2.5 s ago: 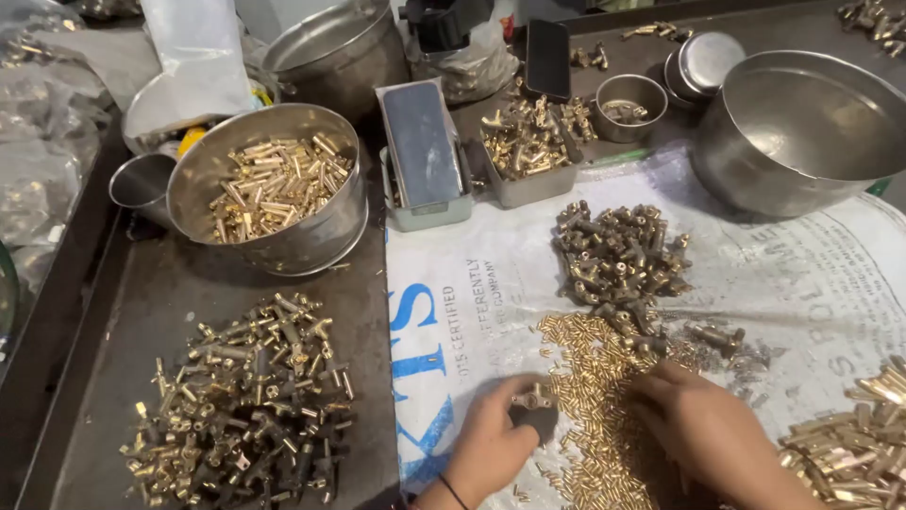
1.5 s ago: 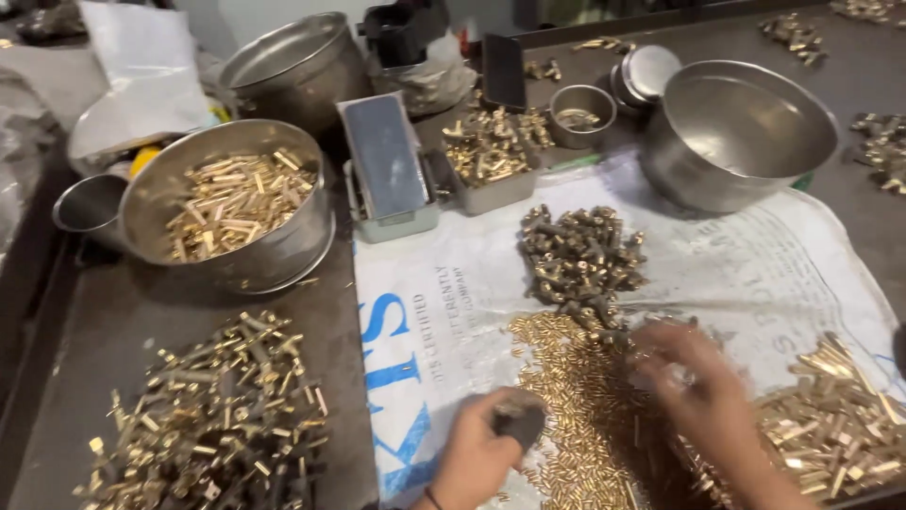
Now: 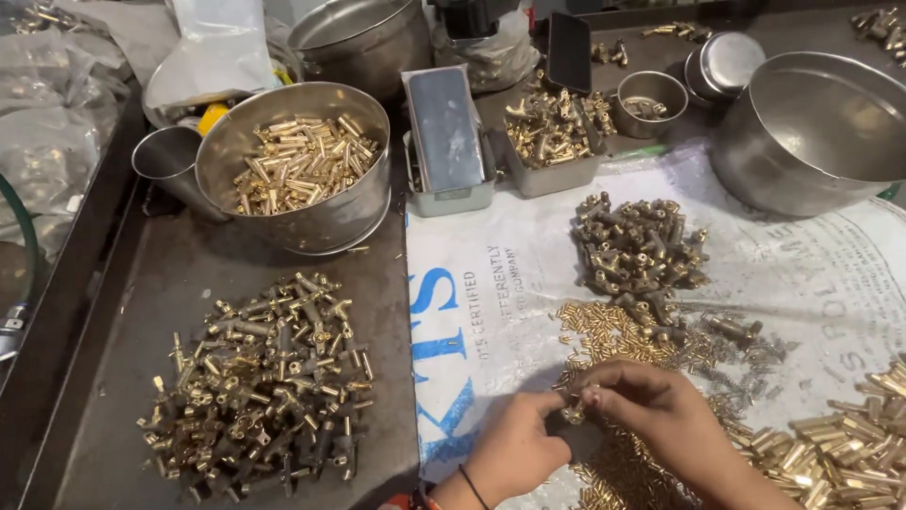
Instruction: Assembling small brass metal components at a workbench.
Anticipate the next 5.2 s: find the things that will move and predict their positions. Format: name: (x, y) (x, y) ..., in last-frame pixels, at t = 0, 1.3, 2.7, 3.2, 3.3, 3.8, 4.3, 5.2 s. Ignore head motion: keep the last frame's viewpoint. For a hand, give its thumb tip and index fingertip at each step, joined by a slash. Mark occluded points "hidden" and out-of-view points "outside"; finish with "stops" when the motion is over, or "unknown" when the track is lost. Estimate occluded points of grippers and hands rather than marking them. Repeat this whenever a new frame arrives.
bunch of dark and brass fittings: (571, 411) (538, 400) (558, 413) (548, 390) (544, 393) (570, 412) (543, 385) (568, 402)
left hand: (588, 438)/(587, 420) (524, 360)/(554, 396) (569, 411)/(578, 402) (581, 406)/(558, 386) (582, 410)/(560, 392) (582, 433)/(588, 402) (548, 409)/(559, 391) (559, 434)/(571, 398)
right hand: (592, 398)/(581, 391) (567, 399)/(564, 381) (673, 351)/(683, 329) (682, 351)/(680, 336) (664, 350)/(662, 335) (598, 417)/(593, 395) (723, 383)/(721, 368) (609, 394)/(598, 380)

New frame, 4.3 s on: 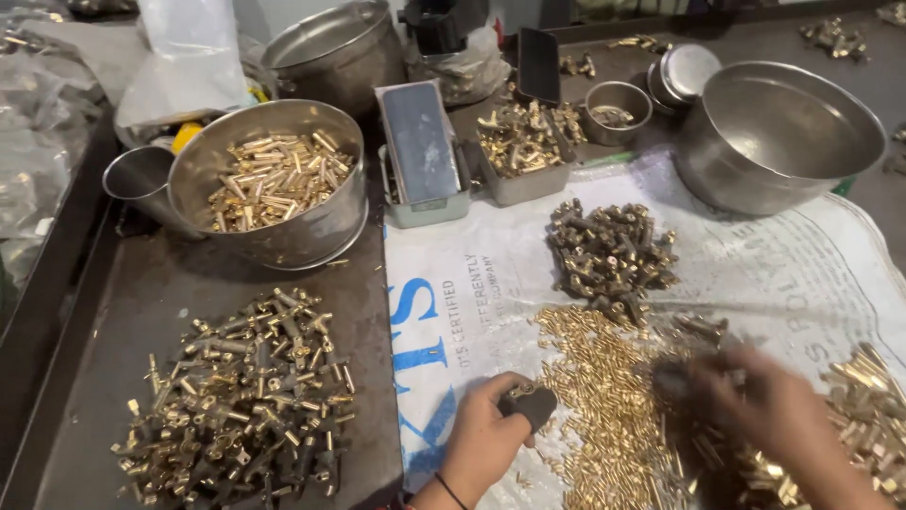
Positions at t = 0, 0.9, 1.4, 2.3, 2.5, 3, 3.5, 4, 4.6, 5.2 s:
bunch of dark and brass fittings: (522, 391) (548, 407) (550, 414) (509, 423) (505, 428) (503, 432) (518, 437) (519, 414) (522, 418) (527, 427)
left hand: (528, 415)/(538, 396) (540, 439)/(551, 402) (556, 441)/(566, 417) (510, 379)/(527, 394) (502, 368)/(525, 407) (496, 383)/(514, 391) (530, 389)/(541, 424) (534, 427)/(547, 409) (555, 428)/(551, 397) (564, 435)/(562, 428)
right hand: (694, 379)/(692, 365) (586, 397)/(576, 383) (576, 414)/(565, 389) (543, 367)/(546, 355) (550, 364)/(550, 345) (532, 424)/(528, 395) (694, 318)/(711, 299) (677, 358)/(675, 326) (648, 359)/(643, 335) (700, 367)/(702, 348)

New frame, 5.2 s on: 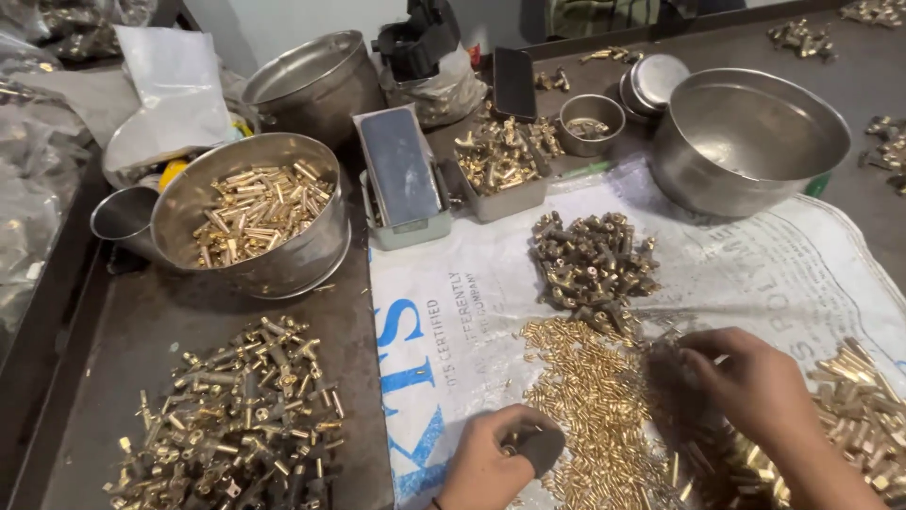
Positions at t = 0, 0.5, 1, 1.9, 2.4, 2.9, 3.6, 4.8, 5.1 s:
bunch of dark and brass fittings: (518, 436) (512, 419) (533, 420) (534, 441) (508, 410) (513, 419) (530, 417) (474, 419) (484, 426)
left hand: (555, 442)/(553, 435) (538, 433)/(528, 413) (530, 445)/(541, 410) (559, 461)/(564, 439) (531, 421)/(541, 408) (534, 432)/(541, 426) (534, 448)/(543, 421) (461, 369)/(497, 393) (468, 368)/(507, 402)
right hand: (690, 364)/(691, 346) (628, 347)/(629, 332) (592, 402)/(577, 373) (568, 445)/(555, 426) (717, 442)/(712, 422) (719, 405)/(726, 384) (569, 405)/(554, 393) (526, 391)/(514, 372) (527, 382)/(521, 366)

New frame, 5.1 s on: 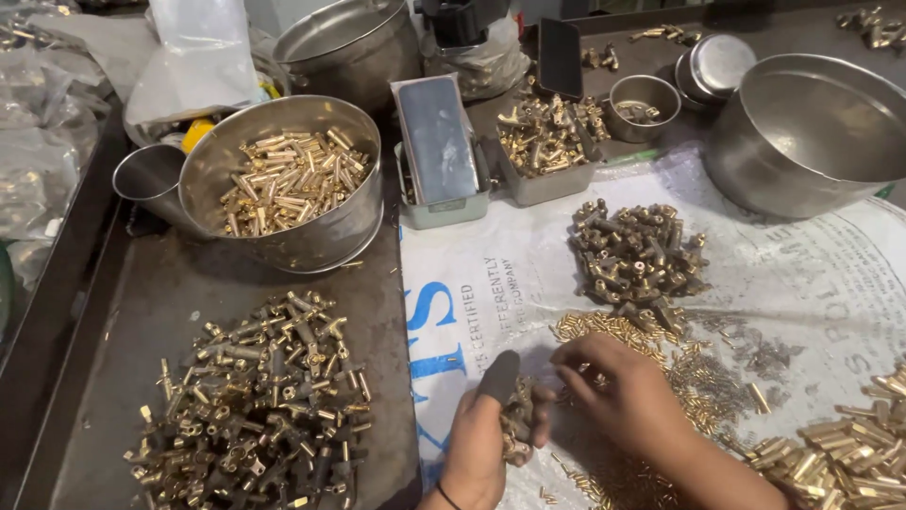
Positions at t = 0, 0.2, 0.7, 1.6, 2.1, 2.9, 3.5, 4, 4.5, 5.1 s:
bunch of dark and brass fittings: (518, 422) (522, 427) (521, 435) (559, 414) (554, 414) (578, 419) (587, 415) (585, 436) (555, 406) (566, 405)
brass sleeve: (757, 398) (757, 398) (757, 398) (757, 398) (757, 398) (757, 398) (757, 398) (757, 398) (750, 378) (628, 388)
left hand: (504, 361)/(542, 399) (511, 366)/(539, 403) (524, 390)/(540, 412) (568, 440)/(587, 415) (573, 417)/(576, 392) (585, 446)/(604, 418) (588, 439)/(602, 400) (600, 462)/(603, 429) (570, 431)/(589, 409) (564, 439)/(583, 408)
right hand: (565, 380)/(560, 363) (558, 410)/(551, 386) (562, 427)/(566, 410) (693, 354)/(688, 333) (690, 334)/(695, 316) (626, 418)/(613, 410) (645, 405)/(637, 381) (611, 439)/(606, 430) (751, 382)/(748, 369) (645, 393)/(631, 378)

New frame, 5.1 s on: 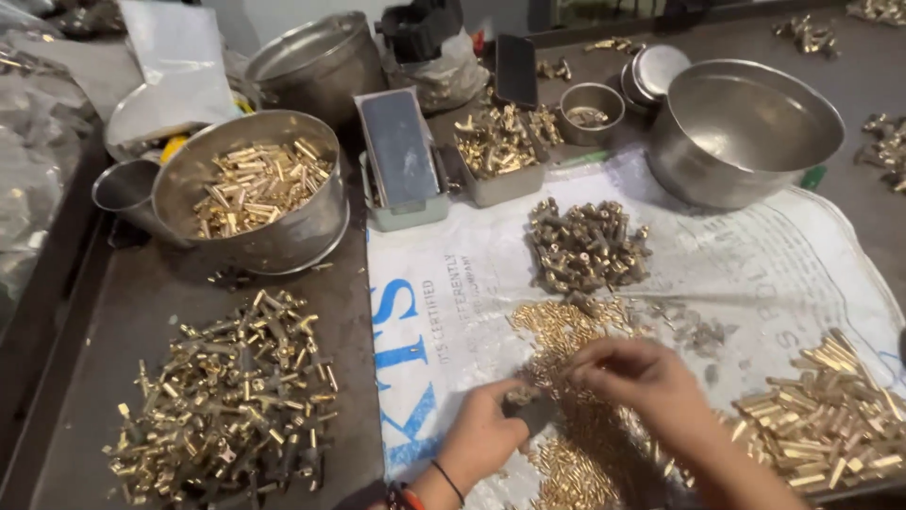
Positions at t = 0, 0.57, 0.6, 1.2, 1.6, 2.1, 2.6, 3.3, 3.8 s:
bunch of dark and brass fittings: (524, 395) (543, 405) (543, 405) (502, 410) (497, 402) (499, 419) (509, 416) (507, 388) (517, 391)
left hand: (523, 427)/(540, 398) (558, 436)/(557, 421) (561, 436)/(559, 422) (500, 370)/(518, 399) (490, 356)/(513, 401) (492, 375)/(509, 395) (505, 371)/(523, 399) (517, 404)/(530, 383) (539, 410)/(539, 388)
right hand: (589, 376)/(578, 364) (561, 387)/(548, 382) (560, 389)/(547, 384) (548, 345)/(543, 330) (530, 345)/(536, 331) (513, 418)/(511, 392) (535, 382)/(538, 370) (588, 355)/(589, 338) (569, 393)/(564, 377)

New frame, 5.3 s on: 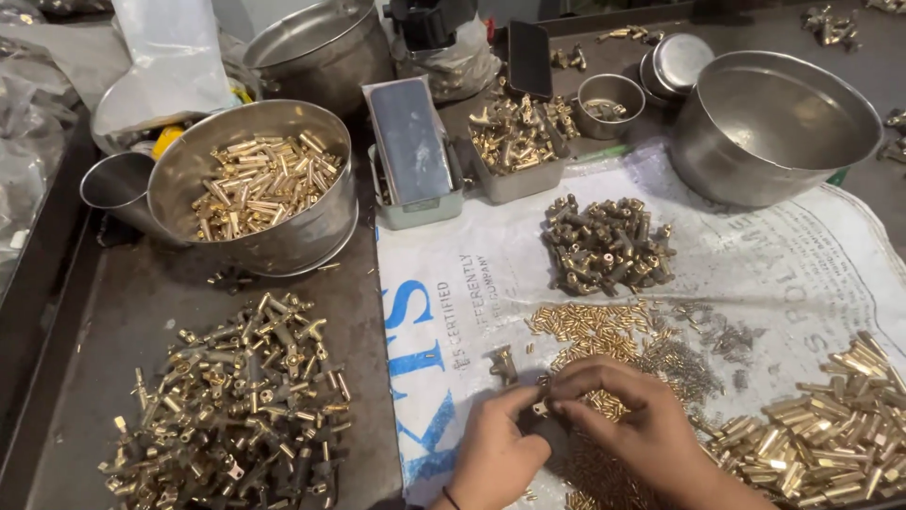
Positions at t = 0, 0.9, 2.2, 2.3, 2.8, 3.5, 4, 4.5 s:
bunch of dark and brass fittings: (545, 401) (522, 387) (536, 447) (524, 434) (507, 408) (508, 424) (499, 416) (517, 445)
left hand: (543, 434)/(551, 403) (521, 411)/(532, 384) (549, 412)/(563, 425) (535, 391)/(546, 400) (496, 359)/(524, 394) (500, 382)/(516, 386) (491, 378)/(515, 394) (531, 394)/(547, 401)
right hand: (565, 413)/(559, 397) (718, 342)/(718, 325) (563, 429)/(547, 405) (564, 349)/(555, 336) (543, 354)/(541, 342) (531, 408)/(536, 393) (564, 446)/(557, 405) (674, 312)/(673, 298)

